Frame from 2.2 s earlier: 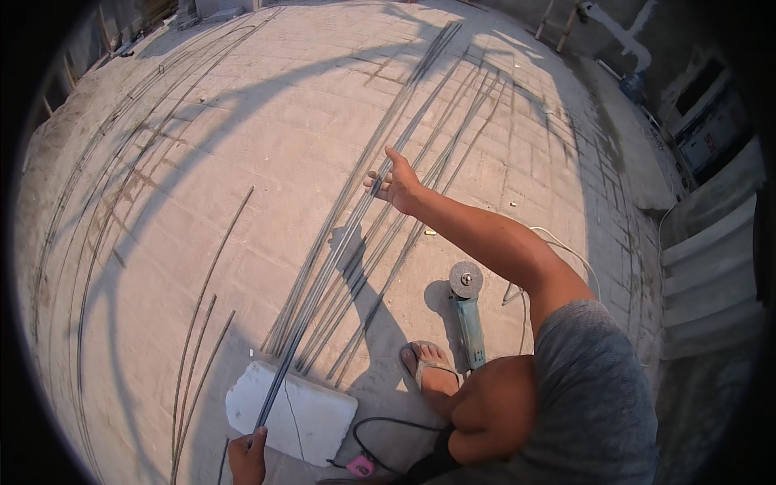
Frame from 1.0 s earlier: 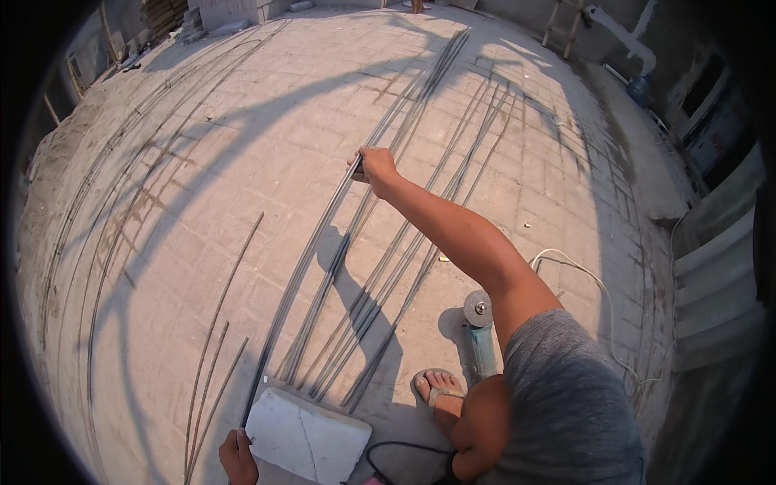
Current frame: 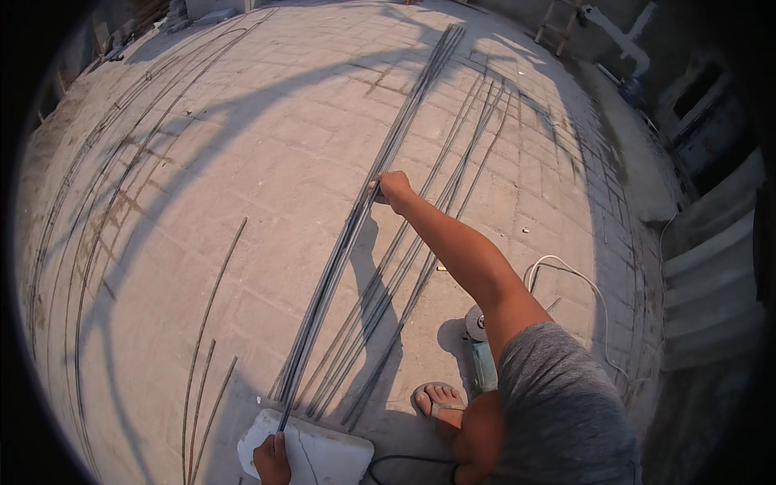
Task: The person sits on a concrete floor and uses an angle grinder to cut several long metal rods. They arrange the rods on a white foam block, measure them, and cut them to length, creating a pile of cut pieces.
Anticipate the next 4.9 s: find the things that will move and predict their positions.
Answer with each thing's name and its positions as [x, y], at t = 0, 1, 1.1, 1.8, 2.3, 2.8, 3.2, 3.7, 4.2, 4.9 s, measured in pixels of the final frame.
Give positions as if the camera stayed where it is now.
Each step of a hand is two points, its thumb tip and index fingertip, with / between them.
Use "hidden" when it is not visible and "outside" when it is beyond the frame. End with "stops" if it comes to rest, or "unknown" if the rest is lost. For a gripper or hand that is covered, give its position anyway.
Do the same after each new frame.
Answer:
bundle of long metal rods: [363, 211] [343, 242] [341, 274] [329, 276] [284, 343] [309, 329] stops
teal angle grinder: [481, 353] [481, 353] [481, 353] [481, 353] [481, 353] [481, 353] [466, 333] [349, 426] outside [324, 469]
left hand: [277, 434]/[279, 449] [280, 433]/[282, 444] [287, 430]/[286, 434] [283, 432]/[273, 424] [278, 425]/[267, 417] [263, 399]/[257, 400] [291, 473]/[276, 462] [376, 469]/[353, 440] outside/[311, 450] [358, 478]/[378, 463]
right hand: [378, 172]/[373, 177] [366, 175]/[366, 180] [381, 171]/[380, 174] [365, 173]/[374, 174] [449, 168]/[457, 168] [486, 349]/[508, 331] [453, 338]/[476, 318] [342, 411]/[340, 377] [280, 437]/[269, 413] [323, 453]/[321, 425]

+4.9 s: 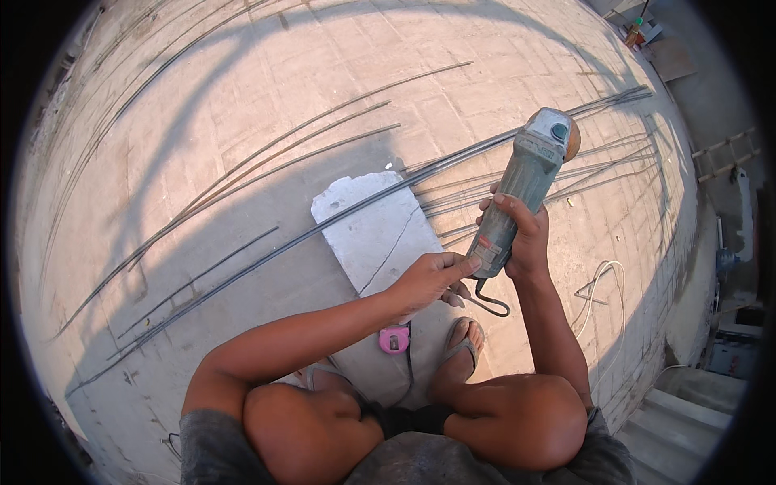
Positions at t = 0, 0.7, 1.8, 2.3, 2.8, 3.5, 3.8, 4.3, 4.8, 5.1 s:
bundle of long metal rods: [500, 138] [525, 131] [514, 139] stops
teal angle grinder: [521, 192] [431, 208] [415, 208] stops
left hand: [477, 258]/[475, 273] [361, 211]/[359, 195] [355, 208]/[353, 201] stops
right hand: [500, 196]/[494, 187] [421, 249]/[441, 219] [407, 251]/[425, 228] stops

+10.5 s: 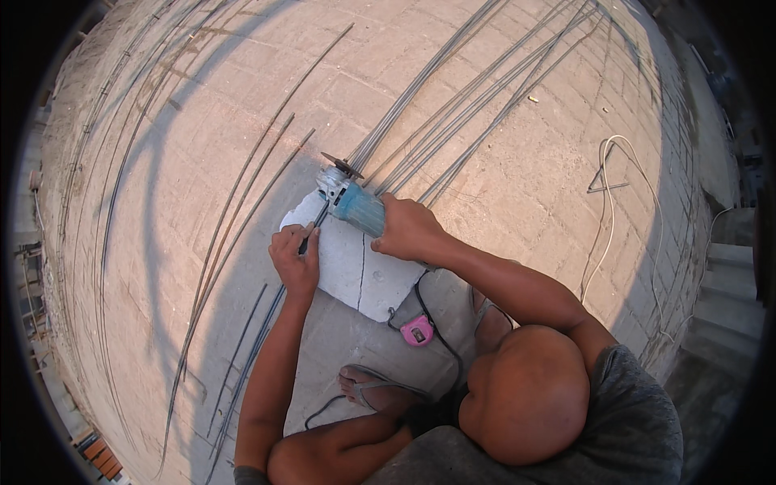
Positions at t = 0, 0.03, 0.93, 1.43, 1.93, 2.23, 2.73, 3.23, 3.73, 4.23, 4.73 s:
teal angle grinder: [359, 207] [359, 207] [359, 207] [356, 205] [358, 206] [357, 205] [359, 205] [359, 205] [359, 205] [379, 195] [444, 152]
right hand: [380, 246]/[390, 211] [379, 245]/[390, 211] [377, 245]/[388, 211] [376, 243]/[387, 210] [377, 246]/[388, 211] [375, 244]/[387, 210] [376, 245]/[388, 210] [377, 243]/[388, 208] [377, 243]/[389, 211] [387, 238]/[401, 198] [421, 165]/[427, 158]

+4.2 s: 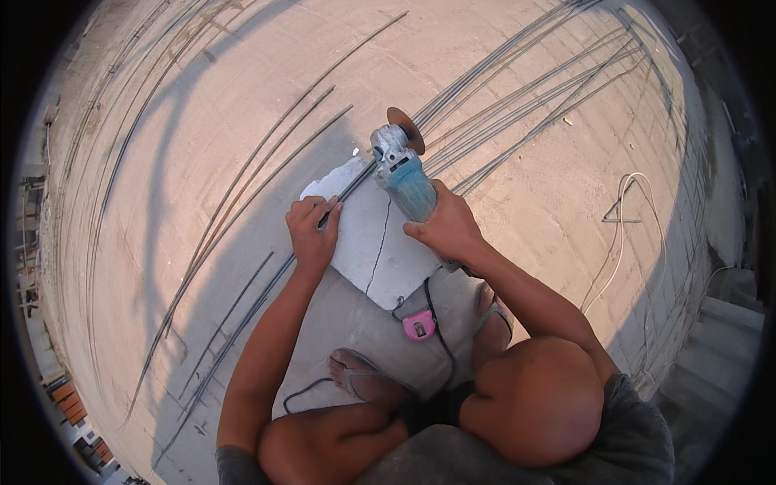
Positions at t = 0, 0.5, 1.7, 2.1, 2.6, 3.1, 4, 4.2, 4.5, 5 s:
teal angle grinder: [409, 182] [485, 151] [493, 176] [511, 180] [508, 183] [523, 174] [523, 169] [514, 158] [509, 167] [584, 174]
left hand: [339, 208]/[335, 203] [402, 234]/[400, 210] [462, 273]/[468, 257] [472, 264]/[474, 240] [480, 258]/[490, 238] [494, 248]/[478, 258] [512, 273]/[497, 241] [521, 266]/[501, 239] [509, 277]/[493, 261] [323, 228]/[304, 214]
right hand: [410, 226]/[429, 189] [463, 159]/[466, 154] [472, 187]/[472, 183] [491, 172]/[480, 175] [500, 156]/[485, 163] [520, 151]/[501, 150] [513, 166]/[494, 159] [493, 182]/[482, 164] [496, 193]/[476, 169] [566, 182]/[591, 182]

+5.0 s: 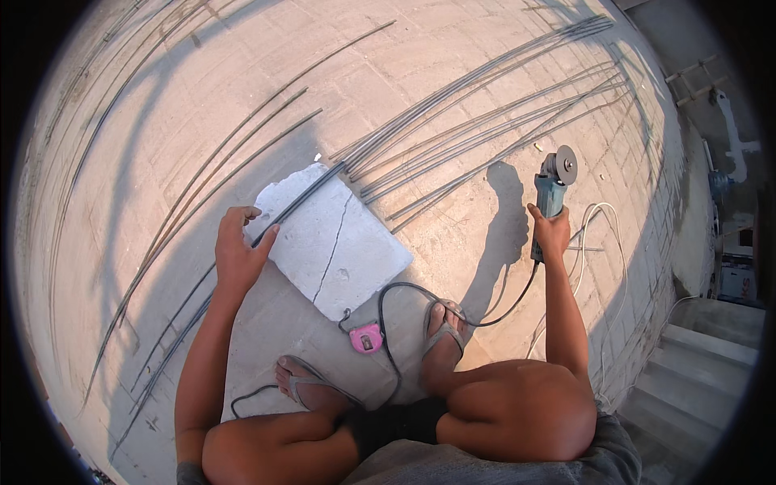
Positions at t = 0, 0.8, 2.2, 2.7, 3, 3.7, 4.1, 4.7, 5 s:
bundle of long metal rods: [449, 90] [449, 90] [449, 90] [449, 90] [449, 90] [495, 65] stops
teal angle grinder: [550, 200] [574, 199] stops
bundle of short metal rod offcuts: [236, 267] [232, 262] [217, 251] [217, 251] [217, 251] [217, 251] [217, 251] [217, 251] hidden
left hand: [278, 232]/[260, 216] [257, 253]/[241, 269] [178, 182]/[174, 176] [229, 158]/[225, 149] [401, 104]/[398, 86] [443, 106]/[434, 96] [440, 106]/[431, 98] [450, 107]/[439, 98] [478, 65]/[467, 58]
right hand: [531, 207]/[557, 209] [556, 203]/[575, 212] [486, 156]/[490, 153] [550, 86]/[551, 85] [557, 92]/[556, 94] [517, 87]/[514, 90] [518, 87]/[513, 88] [512, 76]/[512, 82] [524, 81]/[523, 87]

